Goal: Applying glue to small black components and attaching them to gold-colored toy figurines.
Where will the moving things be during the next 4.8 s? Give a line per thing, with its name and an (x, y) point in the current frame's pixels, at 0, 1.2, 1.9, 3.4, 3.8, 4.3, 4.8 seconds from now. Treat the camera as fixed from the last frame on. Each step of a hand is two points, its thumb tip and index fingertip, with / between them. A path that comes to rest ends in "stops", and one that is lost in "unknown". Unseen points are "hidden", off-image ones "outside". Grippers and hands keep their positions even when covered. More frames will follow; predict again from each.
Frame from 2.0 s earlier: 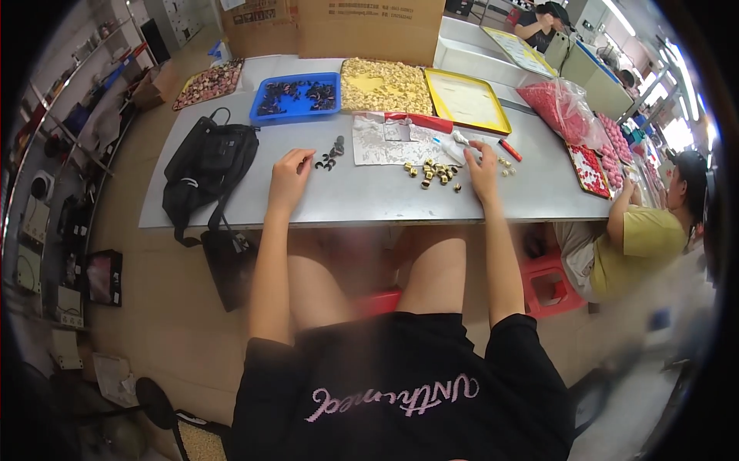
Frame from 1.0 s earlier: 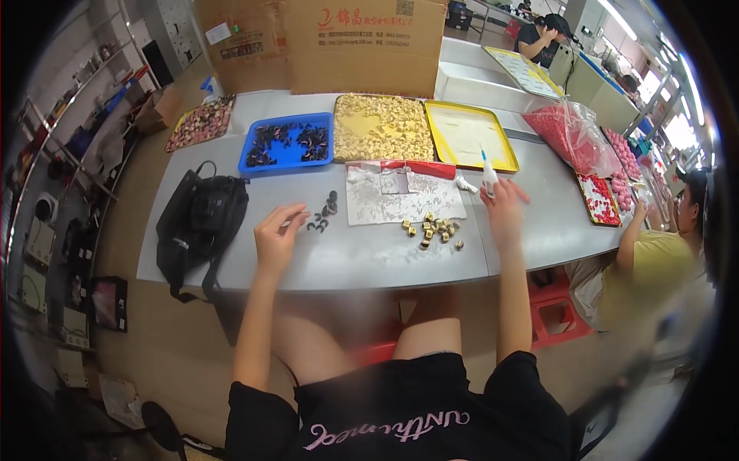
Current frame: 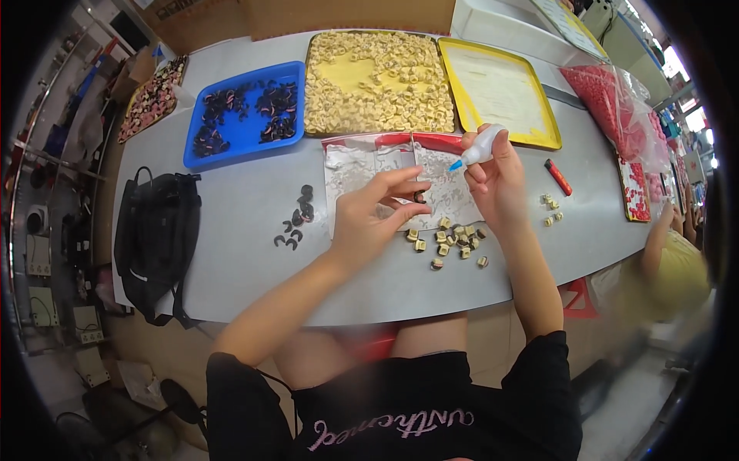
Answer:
white glue bottle with blue nozzle: (480, 148) (470, 159) (471, 158) (556, 147) (495, 202) (487, 211) (487, 211)
small black C-shaped piece: (418, 197) (415, 194) (417, 197) (417, 195) (409, 198) (413, 193) (404, 185)
small gold figurine head: (545, 199) (545, 199) (545, 199) (545, 199) (545, 199) (518, 194) (479, 188)
left hand: (420, 205)/(420, 171) (422, 205)/(398, 153) (423, 209)/(388, 148) (423, 207)/(392, 156) (419, 209)/(399, 164) (420, 203)/(404, 161) (410, 195)/(394, 155)
right hand: (513, 130)/(480, 134) (489, 144)/(465, 148) (494, 143)/(470, 146) (587, 145)/(567, 130) (488, 206)/(498, 189) (542, 199)/(546, 193) (459, 174)/(451, 161)

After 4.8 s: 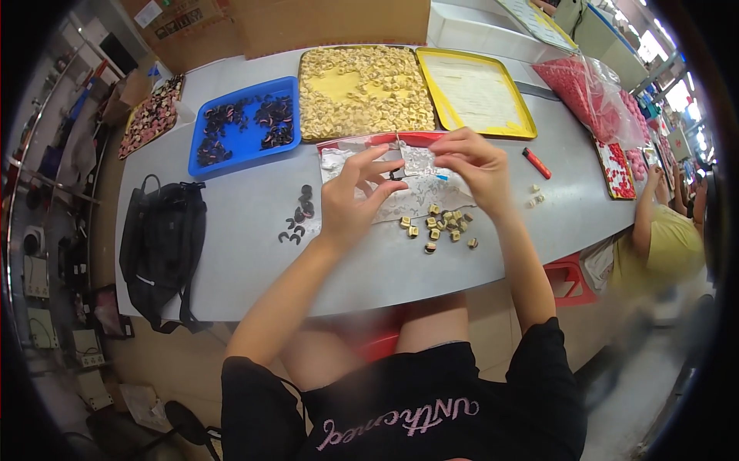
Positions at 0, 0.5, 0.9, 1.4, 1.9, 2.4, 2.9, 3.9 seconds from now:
small black C-shaped piece: (394, 175) (398, 175) (403, 182) (409, 190) (417, 210) (418, 216) (416, 215) (420, 200)
small gold figurine head: (459, 173) (411, 169) (409, 180) (414, 187) (422, 206) (424, 213) (422, 213) (423, 194)
left hand: (400, 184)/(383, 149) (403, 184)/(386, 147) (406, 190)/(393, 156) (415, 197)/(400, 163) (417, 219)/(410, 185) (417, 223)/(414, 190) (418, 224)/(417, 187) (412, 204)/(406, 173)
right hand: (442, 162)/(434, 151) (415, 171)/(414, 166) (418, 179)/(417, 173) (423, 187)/(416, 164) (431, 210)/(431, 178) (431, 216)/(430, 183) (430, 215)/(430, 184) (419, 207)/(414, 188)

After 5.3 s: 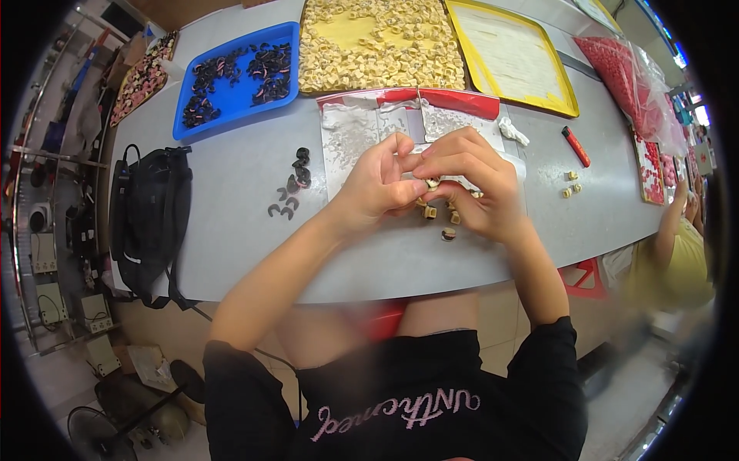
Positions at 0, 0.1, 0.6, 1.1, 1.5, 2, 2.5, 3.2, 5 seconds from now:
white glue bottle with blue nozzle: hidden hidden hidden hidden hidden hidden hidden (505, 166) (508, 92)
small black C-shaped piece: (431, 187) (432, 188) (413, 148) (419, 155) (417, 160) (417, 166) (423, 166) hidden hidden
small gold figurine head: (433, 182) (434, 184) (419, 144) (426, 153) (424, 158) (424, 164) (430, 162) hidden hidden
left hand: (432, 185)/(412, 154) (432, 187)/(411, 154) (418, 163)/(379, 127) (427, 171)/(396, 138) (427, 177)/(401, 136) (426, 182)/(399, 140) (434, 181)/(410, 144) (393, 124)/(390, 110) (422, 164)/(421, 151)
right hand: (431, 192)/(429, 173) (433, 191)/(429, 173) (437, 166)/(440, 135) (433, 168)/(436, 142) (433, 172)/(439, 141) (430, 176)/(440, 145) (435, 174)/(442, 141) (454, 212)/(454, 204) (531, 83)/(506, 75)

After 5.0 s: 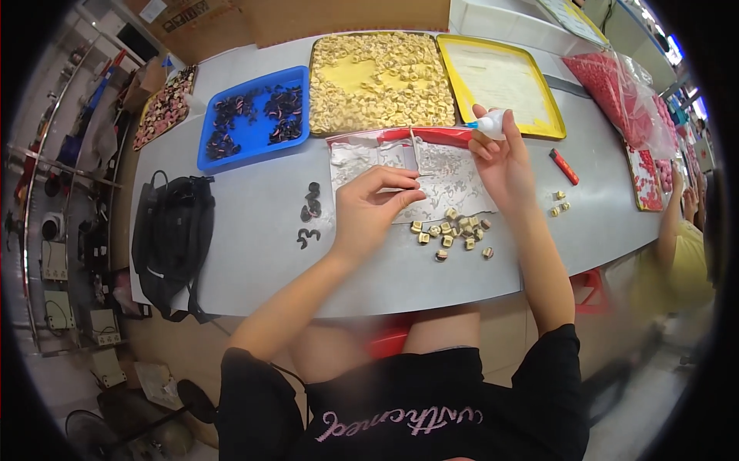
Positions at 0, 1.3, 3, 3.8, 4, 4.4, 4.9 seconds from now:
white glue bottle with blue nozzle: (492, 124) (464, 150) hidden (466, 150) (467, 149) (467, 148) (480, 141)
left hand: (416, 195)/(415, 184) (422, 198)/(400, 171) stops
right hand: (510, 115)/(489, 109) (474, 134)/(459, 138) unknown

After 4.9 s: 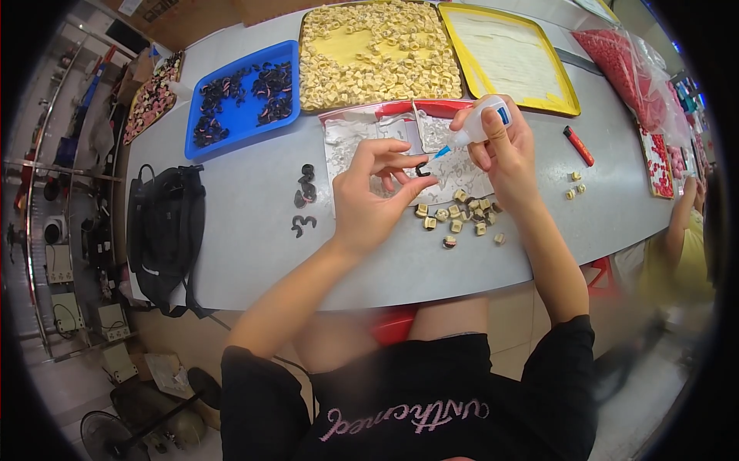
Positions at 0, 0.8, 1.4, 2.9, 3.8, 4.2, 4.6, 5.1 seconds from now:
white glue bottle with blue nozzle: (493, 115) (521, 104) (503, 173) stops
small black C-shaped piece: (421, 169) (408, 159) (401, 154) (409, 158) (420, 177) (422, 178) (426, 189) (430, 206)
small gold figurine head: (574, 176) (574, 176) (574, 176) (428, 145) (427, 175) (427, 177) (433, 187) (437, 206)
left hand: (429, 180)/(402, 149) (417, 169)/(390, 141) (412, 165)/(391, 146) (420, 168)/(406, 147) (427, 186)/(411, 171) (427, 188)/(410, 171) (436, 198)/(409, 175) (438, 211)/(426, 192)

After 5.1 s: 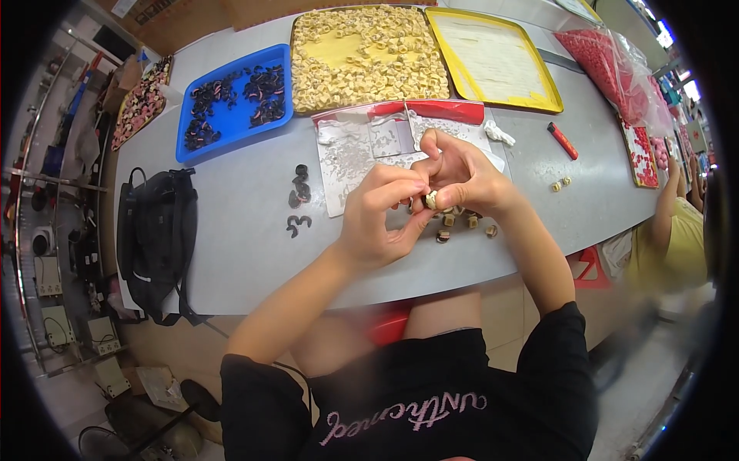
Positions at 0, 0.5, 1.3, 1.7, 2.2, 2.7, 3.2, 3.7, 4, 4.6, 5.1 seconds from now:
small black C-shaped piece: (425, 201) (425, 205) (426, 208) (404, 161) (419, 174) (412, 179) (415, 177) (415, 176) (416, 177) (414, 179) (416, 185)
small gold figurine head: (433, 199) (434, 203) (435, 208) (409, 158) (425, 169) (417, 175) (419, 172) (420, 172) (420, 171) (418, 175) (418, 179)
left hand: (432, 206)/(423, 186) (432, 209)/(425, 186) (427, 211)/(419, 190) (417, 172)/(381, 134) (412, 179)/(396, 156) (410, 176)/(389, 165) (409, 175)/(395, 168) (407, 172)/(402, 167) (407, 172)/(412, 163) (407, 174)/(402, 167) (411, 179)/(394, 170)
right hand: (439, 206)/(431, 155) (439, 213)/(435, 160) (441, 218)/(436, 161) (428, 161)/(431, 140) (427, 179)/(410, 164) (416, 187)/(405, 169) (416, 185)/(410, 167) (414, 184)/(413, 168) (415, 184)/(412, 168) (416, 186)/(410, 169) (415, 193)/(410, 177)

